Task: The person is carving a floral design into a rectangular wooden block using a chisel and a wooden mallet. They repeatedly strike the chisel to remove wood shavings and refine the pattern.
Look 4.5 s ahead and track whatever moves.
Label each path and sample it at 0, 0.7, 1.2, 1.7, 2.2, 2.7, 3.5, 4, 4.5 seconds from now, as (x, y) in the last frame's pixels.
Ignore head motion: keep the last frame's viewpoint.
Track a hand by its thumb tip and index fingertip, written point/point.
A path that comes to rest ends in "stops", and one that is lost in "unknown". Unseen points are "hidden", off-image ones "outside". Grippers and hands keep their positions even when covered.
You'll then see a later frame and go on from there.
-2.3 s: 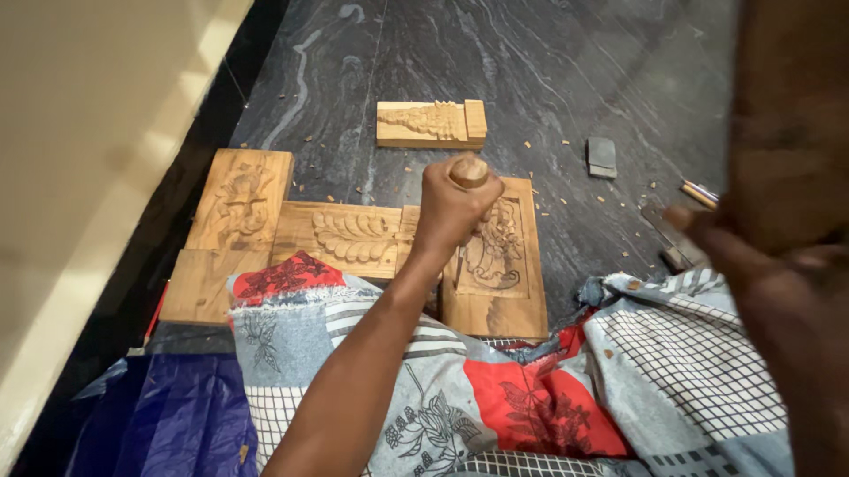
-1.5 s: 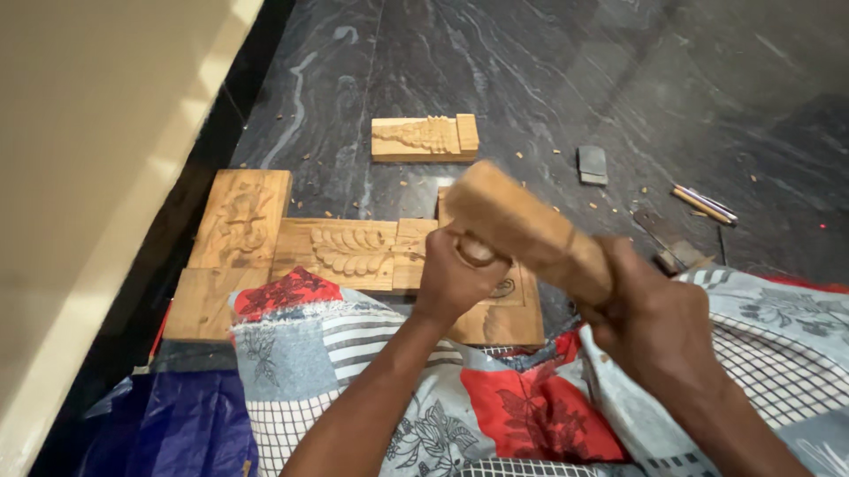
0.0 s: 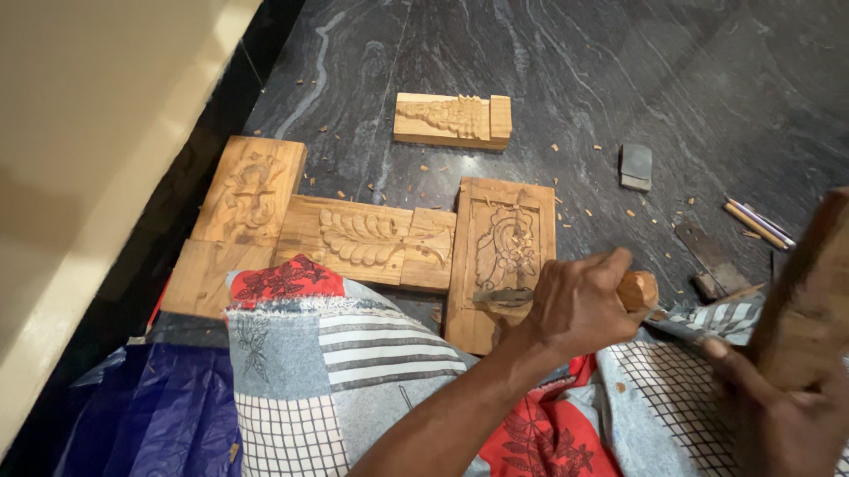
wooden-handled chisel: (577, 295) (568, 298) (571, 294) (576, 300) (582, 281) (574, 269) (564, 272) (595, 281) (572, 271)
wooden block mallet: (809, 305) (685, 314) (810, 336) (714, 301) (790, 301) (840, 368) (811, 277) (797, 279) (788, 278)
left hand: (638, 290)/(617, 289) (611, 299)/(616, 285) (616, 293)/(613, 281) (628, 293)/(607, 295) (645, 274)/(623, 268) (630, 257)/(615, 254) (613, 267)/(603, 254) (662, 279)/(636, 279) (626, 261)/(617, 261)
right hand: (735, 347)/(761, 358) (679, 369)/(718, 363) (693, 356)/(712, 363) (657, 360)/(698, 350) (689, 353)/(723, 353) (734, 355)/(773, 354) (693, 338)/(711, 336) (692, 330)/(729, 340) (695, 325)/(723, 334)

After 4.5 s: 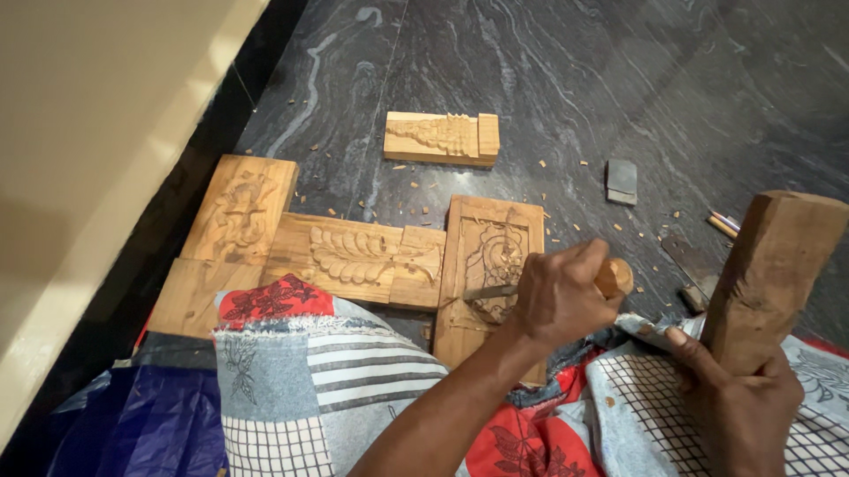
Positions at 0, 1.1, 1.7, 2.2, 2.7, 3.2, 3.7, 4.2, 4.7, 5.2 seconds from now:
wooden-handled chisel: (560, 284) (546, 284) (575, 271) (557, 272) (555, 275) (545, 273) (566, 265) (562, 274) (555, 260) (549, 266)
wooden block mallet: (767, 289) (747, 270) (752, 282) (739, 282) (817, 337) (651, 274) (732, 271) (733, 275) (814, 336) (655, 273)
left hand: (611, 274)/(603, 274) (595, 269)/(590, 266) (635, 259)/(618, 254) (609, 262)/(595, 259) (609, 265)/(597, 262) (587, 268)/(581, 274) (614, 263)/(602, 261) (615, 268)/(604, 263) (608, 250)/(587, 246) (599, 253)/(593, 240)
right hand: (680, 336)/(708, 344) (664, 329)/(693, 319) (666, 334)/(700, 337) (655, 337)/(685, 340) (746, 326)/(749, 341) (633, 344)/(670, 313) (657, 328)/(693, 326) (658, 333)/(697, 334) (727, 311)/(724, 334) (639, 343)/(675, 303)

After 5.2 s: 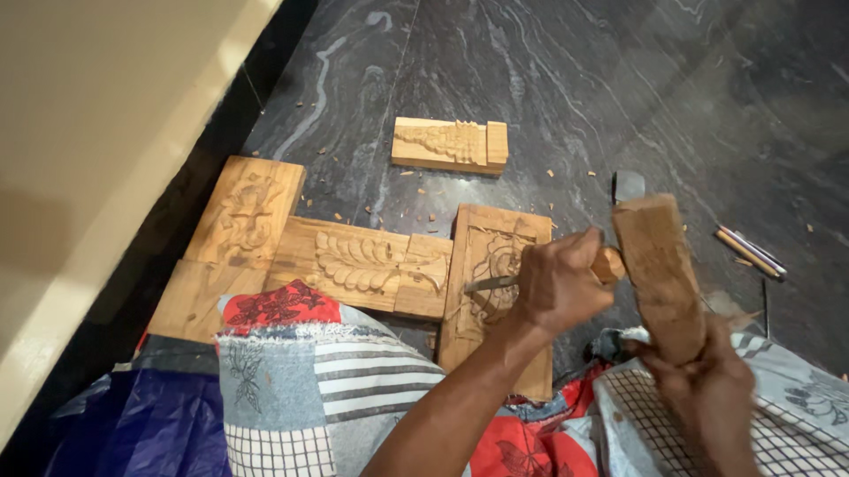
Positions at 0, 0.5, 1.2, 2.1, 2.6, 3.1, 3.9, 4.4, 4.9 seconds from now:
wooden-handled chisel: (554, 273) (578, 269) (553, 231) (553, 260) (569, 261) (565, 258) (561, 253) (550, 253) (556, 260)
wooden block mallet: (662, 282) (796, 288) (789, 280) (656, 267) (769, 267) (774, 269) (810, 300) (655, 246) (741, 253)
left hand: (606, 261)/(599, 248) (641, 250)/(627, 259) (600, 211)/(590, 196) (605, 252)/(594, 247) (632, 246)/(616, 250) (614, 248)/(605, 246) (610, 238)/(606, 235) (593, 248)/(595, 237) (615, 246)/(603, 249)
right hand: (645, 352)/(682, 313) (697, 331)/(724, 341) (694, 334)/(731, 338) (636, 333)/(671, 310) (681, 324)/(723, 318) (686, 328)/(730, 315) (714, 305)/(754, 322) (672, 289)/(680, 282) (656, 305)/(689, 309)

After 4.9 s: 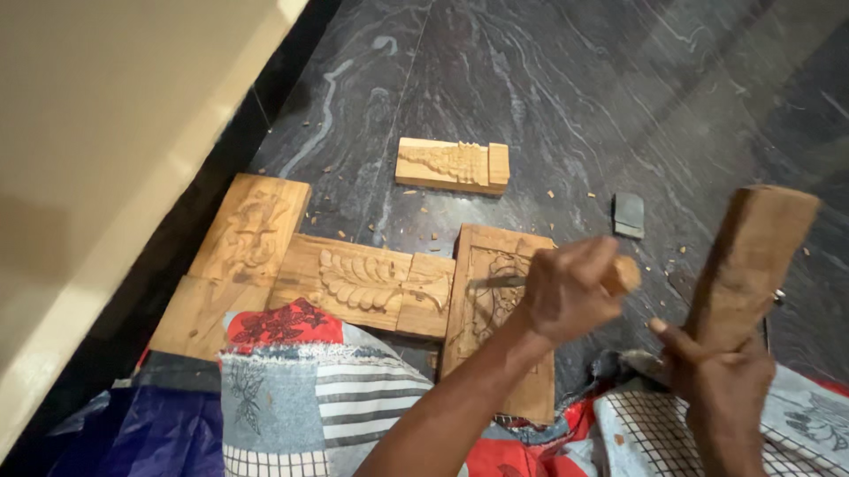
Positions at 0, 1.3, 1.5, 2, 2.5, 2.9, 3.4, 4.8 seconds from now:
wooden-handled chisel: (564, 277) (562, 282) (562, 286) (488, 181) (496, 208) (499, 211) (504, 189) (494, 204)
wooden block mallet: (747, 276) (837, 331) (662, 281) (751, 318) (746, 319) (744, 320) outside outside
left hand: (623, 265)/(611, 268) (610, 273)/(602, 267) (607, 278)/(605, 271) (531, 162)/(513, 148) (533, 200)/(521, 211) (534, 208)/(525, 217) (526, 196)/(522, 194) (521, 201)/(512, 211)
right hand: (663, 325)/(695, 329) (749, 332)/(767, 352) (644, 352)/(682, 322) (677, 377)/(712, 368) (671, 371)/(703, 376) (671, 375)/(707, 380) (782, 377)/(797, 400) (718, 265)/(796, 247)

